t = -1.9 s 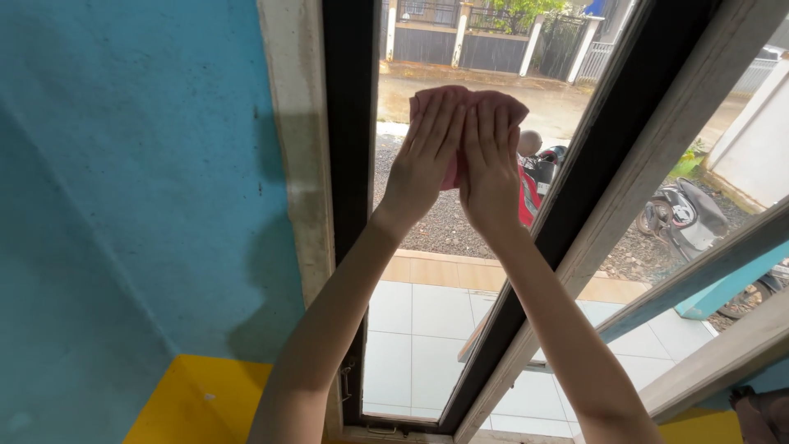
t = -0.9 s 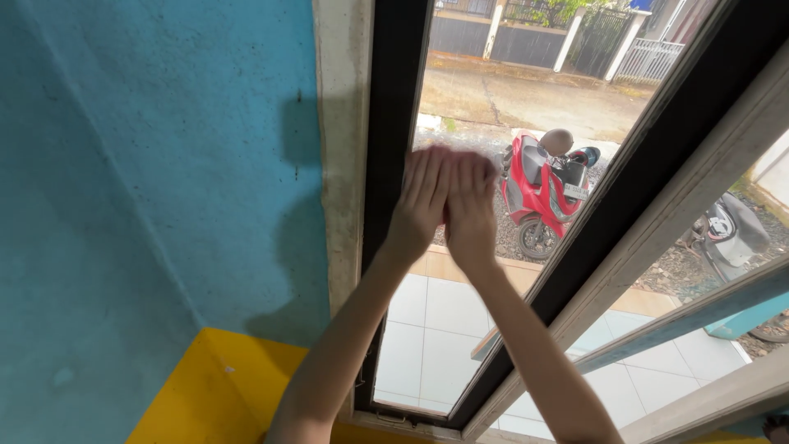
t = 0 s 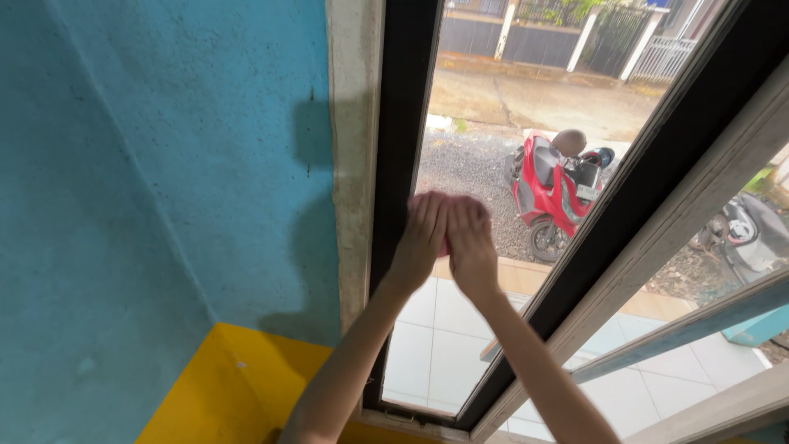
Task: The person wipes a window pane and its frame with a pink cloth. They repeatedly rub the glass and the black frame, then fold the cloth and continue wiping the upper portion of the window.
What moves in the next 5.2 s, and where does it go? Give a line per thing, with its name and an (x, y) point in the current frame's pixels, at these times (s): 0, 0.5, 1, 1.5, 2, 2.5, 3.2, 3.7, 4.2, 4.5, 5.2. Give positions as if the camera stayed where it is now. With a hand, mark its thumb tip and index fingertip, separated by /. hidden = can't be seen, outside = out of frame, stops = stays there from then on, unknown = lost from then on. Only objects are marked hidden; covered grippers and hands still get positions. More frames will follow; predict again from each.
pink cloth: (448, 220) (480, 117) (476, 190) (498, 186) (540, 137) (519, 224) (538, 235) (584, 162) (591, 166) (579, 182) (594, 146)
left hand: (446, 221)/(454, 194) (467, 132)/(481, 95) (466, 198)/(481, 171) (487, 196)/(500, 168) (525, 149)/(545, 116) (507, 231)/(525, 204) (527, 244)/(546, 218) (570, 173)/(590, 141) (579, 178)/(600, 145) (567, 190)/(587, 158) (578, 159)/(603, 125)
right hand: (450, 230)/(447, 200) (472, 146)/(481, 105) (476, 208)/(478, 174) (492, 206)/(499, 172) (527, 165)/(544, 125) (517, 241)/(523, 209) (536, 252)/(544, 220) (565, 185)/(589, 143) (569, 189)/(594, 147) (563, 198)/(585, 159) (568, 174)/(601, 127)

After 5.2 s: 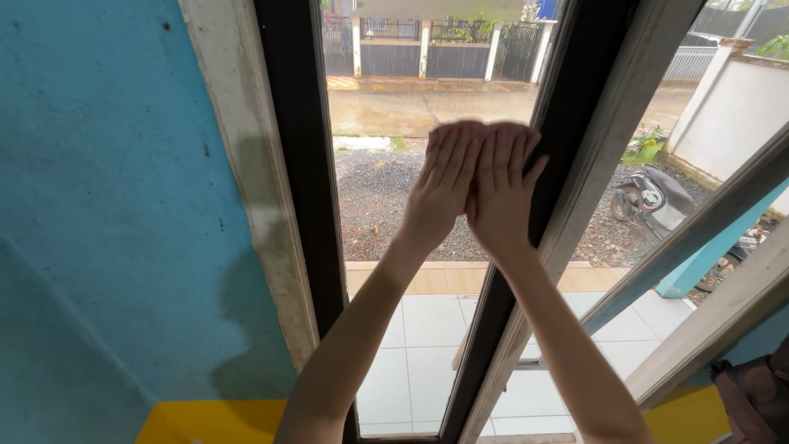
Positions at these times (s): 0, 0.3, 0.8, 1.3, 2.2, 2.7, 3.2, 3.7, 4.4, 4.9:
pink cloth: (480, 159) (452, 242) (447, 157) (407, 222) (366, 195) (361, 241) (367, 145) (366, 254) (364, 222) (368, 167)
left hand: (467, 173)/(480, 140) (440, 254)/(451, 225) (435, 170)/(445, 140) (399, 230)/(407, 202) (358, 207)/(363, 172) (359, 249)/(363, 218) (358, 158)/(362, 122) (361, 263)/(364, 237) (359, 233)/(365, 203) (355, 183)/(361, 147)
right hand: (467, 187)/(483, 141) (447, 258)/(453, 224) (438, 181)/(448, 140) (407, 239)/(406, 206) (370, 212)/(364, 177) (367, 256)/(359, 224) (371, 171)/(368, 132) (372, 272)/(366, 243) (370, 241)/(362, 209) (374, 192)/(369, 154)

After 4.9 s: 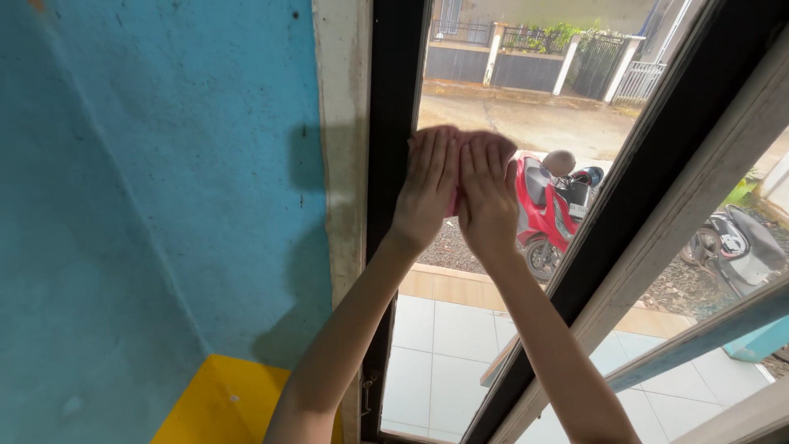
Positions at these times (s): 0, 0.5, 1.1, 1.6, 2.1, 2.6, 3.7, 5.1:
pink cloth: (460, 164) (439, 253) (458, 168) (462, 213) (485, 202) (526, 169) (562, 194) (543, 224)
left hand: (447, 178)/(458, 144) (431, 262)/(440, 235) (450, 177)/(460, 143) (453, 220)/(465, 194) (475, 213)/(487, 184) (516, 179)/(530, 149) (555, 209)/(569, 175) (530, 244)/(542, 213)
right hand: (460, 189)/(461, 152) (438, 269)/(437, 241) (460, 190)/(462, 153) (466, 232)/(463, 200) (482, 222)/(487, 187) (519, 189)/(529, 149) (545, 214)/(569, 175) (536, 241)/(547, 214)

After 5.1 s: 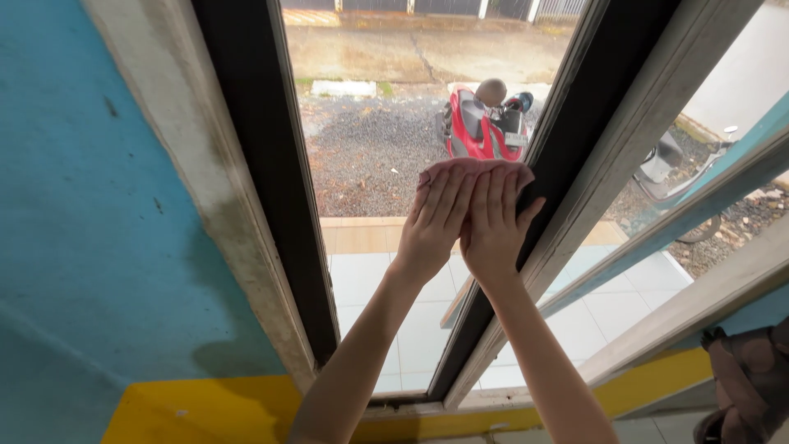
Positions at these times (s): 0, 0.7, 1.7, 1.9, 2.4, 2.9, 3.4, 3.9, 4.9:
pink cloth: (475, 189) (460, 235) (498, 281) (479, 234) (364, 245) (354, 271) (423, 214) (445, 243) (390, 205)
left hand: (461, 219)/(472, 177) (451, 256)/(459, 227) (359, 301)/(338, 272) (328, 253)/(317, 220) (334, 298)/(313, 223) (337, 287)/(320, 215) (354, 272)/(338, 220) (353, 268)/(334, 221) (344, 291)/(314, 228)
right hand: (469, 209)/(479, 174) (460, 255)/(463, 225) (485, 286)/(512, 270) (435, 242)/(484, 211) (343, 271)/(351, 228) (345, 291)/(333, 272) (410, 233)/(424, 190) (432, 244)/(469, 220) (370, 228)/(381, 185)

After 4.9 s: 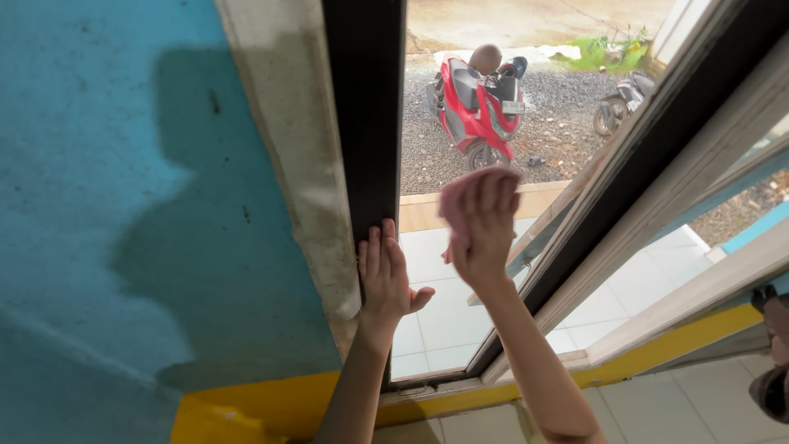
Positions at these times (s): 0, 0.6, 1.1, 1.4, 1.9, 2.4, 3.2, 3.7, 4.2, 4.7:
pink cloth: (476, 202) (423, 276) (516, 329) (524, 346) (601, 343) (667, 356) (635, 344) (609, 318) (538, 312) (489, 286)
left hand: (435, 296)/(396, 233) (407, 315)/(377, 262) (471, 335)/(480, 318) (498, 339)/(472, 310) (577, 338)/(576, 315) (672, 356)/(653, 318) (623, 334)/(632, 326) (554, 315)/(565, 315) (468, 305)/(467, 296) (405, 298)/(406, 282)
right hand: (455, 228)/(465, 181) (423, 299)/(406, 272) (508, 322)/(509, 320) (540, 324)/(534, 305) (637, 382)/(644, 353) (665, 351)/(664, 331) (650, 321)/(637, 325) (654, 299)/(643, 300) (614, 292)/(604, 285) (561, 290)/(574, 271)

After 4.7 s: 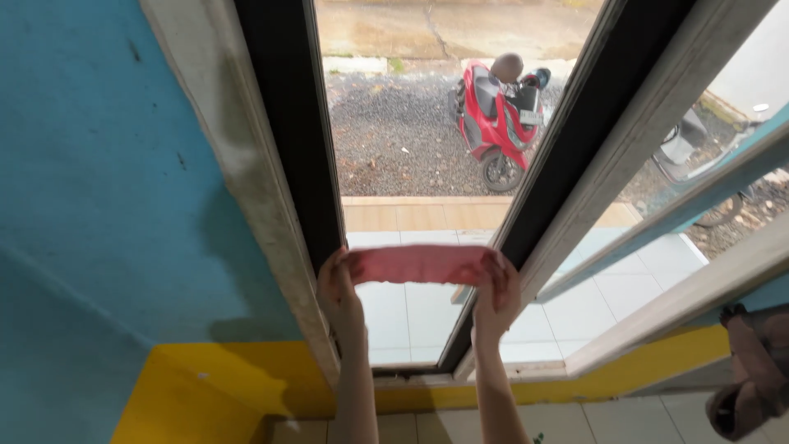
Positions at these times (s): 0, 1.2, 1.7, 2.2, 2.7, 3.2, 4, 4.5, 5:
pink cloth: (419, 264) (421, 258) (422, 251) (435, 197) (448, 65) outside outside outside outside
left hand: (338, 267)/(342, 253) (423, 262)/(383, 240) (424, 257)/(385, 224) (435, 204)/(388, 146) (440, 78)/outside outside outside outside outside
right hand: (488, 274)/(501, 258) (432, 266)/(471, 239) (428, 259)/(461, 223) (442, 206)/(492, 148) (457, 81)/outside outside outside outside outside

